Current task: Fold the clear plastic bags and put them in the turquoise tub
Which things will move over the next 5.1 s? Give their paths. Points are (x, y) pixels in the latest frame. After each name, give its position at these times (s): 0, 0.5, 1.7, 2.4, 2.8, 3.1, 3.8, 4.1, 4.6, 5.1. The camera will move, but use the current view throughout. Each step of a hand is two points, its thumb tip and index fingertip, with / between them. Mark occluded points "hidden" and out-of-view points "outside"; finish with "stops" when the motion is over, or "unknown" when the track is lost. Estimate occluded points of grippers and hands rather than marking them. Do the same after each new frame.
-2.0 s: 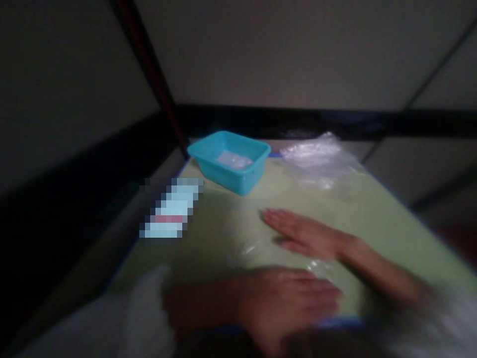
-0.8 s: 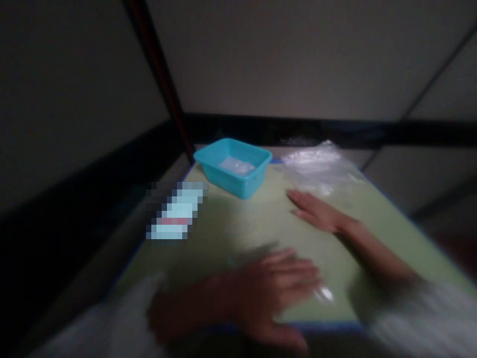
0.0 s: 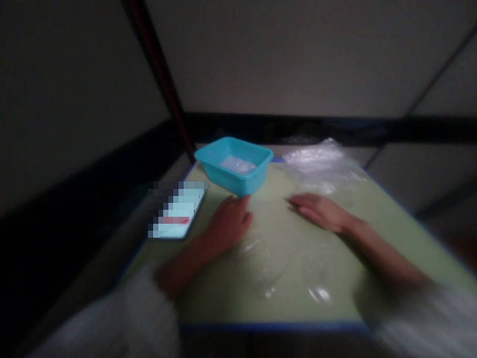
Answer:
clear plastic bag: (282, 244) (281, 244) (265, 249) (265, 248) (265, 247) (265, 247) (270, 248) (275, 247) (274, 240) (273, 234)
left hand: (247, 213)/(250, 200) (247, 208)/(250, 192) (250, 211)/(256, 202) (243, 199)/(249, 197) (244, 200)/(252, 198) (247, 205)/(255, 205) (272, 234)/(275, 209) (274, 235)/(275, 207) (272, 302)/(271, 277) (263, 278)/(266, 278)
right hand: (299, 212)/(287, 203) (297, 215)/(285, 205) (297, 317)/(298, 322) (282, 262)/(271, 254) (284, 253)/(276, 245) (284, 253)/(276, 246) (284, 238)/(275, 228) (288, 229)/(282, 208) (291, 215)/(286, 202) (296, 212)/(292, 216)

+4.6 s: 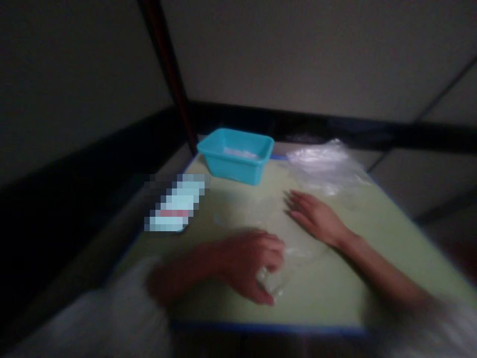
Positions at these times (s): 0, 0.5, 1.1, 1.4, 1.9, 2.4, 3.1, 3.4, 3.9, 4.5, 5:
clear plastic bag: (274, 239) (275, 233) (278, 224) stops
left hand: (270, 302)/(270, 276) (262, 277)/(266, 278) (263, 230)/(261, 238) (263, 230)/(260, 236) (258, 225)/(266, 216) (284, 272)/(298, 244) (285, 294)/(300, 253) (285, 296)/(298, 253) (278, 245)/(276, 218) (276, 247)/(274, 218) (275, 248)/(275, 218)
right hand: (293, 215)/(288, 201) (299, 212)/(294, 216) (312, 240)/(314, 245) (326, 235)/(327, 241) (323, 237)/(323, 239) (308, 247)/(311, 252) (311, 248)/(314, 251) (322, 246)/(329, 249) (295, 248)/(294, 248) (307, 251)/(303, 253) (331, 247)/(332, 252)

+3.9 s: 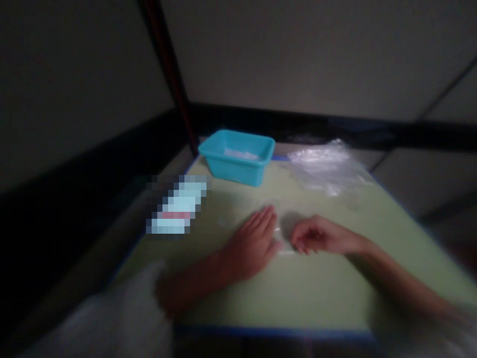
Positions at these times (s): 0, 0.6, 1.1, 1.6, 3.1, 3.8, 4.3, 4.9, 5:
clear plastic bag: (282, 227) (282, 227) (283, 227) (284, 226) (270, 245) (285, 243) (292, 249) (288, 244) (288, 245)
left hand: (280, 246)/(277, 219) (278, 249)/(276, 219) (277, 249)/(276, 219) (258, 222)/(266, 197) (259, 222)/(269, 203) (308, 313)/(311, 274) (277, 240)/(282, 227) (279, 246)/(268, 201) (281, 252)/(270, 203)
right hand: (298, 250)/(296, 249) (309, 253)/(305, 254) (334, 248)/(335, 253) (320, 206)/(316, 211) (299, 282)/(274, 270) (302, 216)/(291, 216) (302, 212)/(289, 209) (302, 253)/(289, 205) (303, 257)/(291, 205)

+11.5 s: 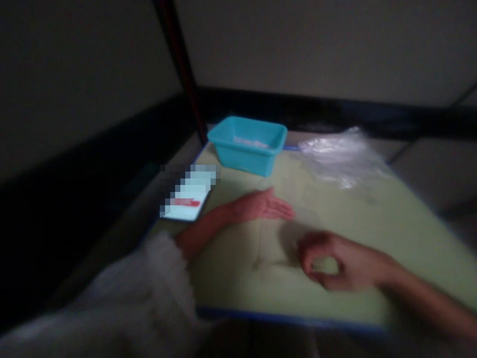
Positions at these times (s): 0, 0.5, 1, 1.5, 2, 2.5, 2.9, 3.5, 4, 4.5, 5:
clear plastic bag: (289, 231) (291, 215) (293, 207) (294, 205) (293, 203) (294, 207) (295, 207) (292, 208) (288, 206) stops
left hand: (273, 189)/(292, 212) (268, 181)/(293, 218) (280, 199)/(292, 207) (278, 197)/(293, 205) (280, 199)/(292, 203) (275, 193)/(289, 199) (273, 192)/(289, 198) (274, 199)/(286, 197) (274, 202)/(279, 197) (270, 193)/(270, 179) (263, 198)/(268, 187)
right hand: (316, 278)/(315, 287) (318, 225)/(319, 228) (333, 198)/(315, 209) (321, 227)/(319, 222) (318, 206)/(318, 216) (319, 212)/(314, 212) (317, 208)/(320, 216) (314, 210)/(317, 200) (312, 215)/(308, 201) (311, 217)/(300, 200) (310, 215)/(299, 198)

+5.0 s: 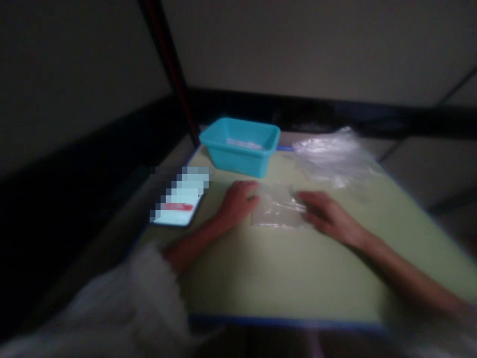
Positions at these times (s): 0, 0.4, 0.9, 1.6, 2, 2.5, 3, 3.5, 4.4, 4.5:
clear plastic bag: (281, 207) (282, 207) (283, 206) (283, 206) (283, 206) (283, 207) (283, 207) (284, 210) (287, 214) (282, 213)
left hand: (258, 199)/(263, 188) (259, 198)/(264, 187) (275, 221)/(285, 205) (276, 229)/(286, 209) (284, 240)/(294, 213) (291, 259)/(304, 229) (291, 261)/(304, 230) (296, 278)/(308, 235) (282, 220)/(290, 205) (275, 217)/(280, 201)
right hand: (305, 216)/(294, 199) (307, 209)/(305, 202) (308, 219)/(310, 198) (308, 221)/(304, 200) (311, 223)/(306, 198) (311, 226)/(303, 200) (317, 217)/(308, 200) (304, 224)/(286, 211) (297, 220)/(287, 195) (293, 226)/(283, 199)

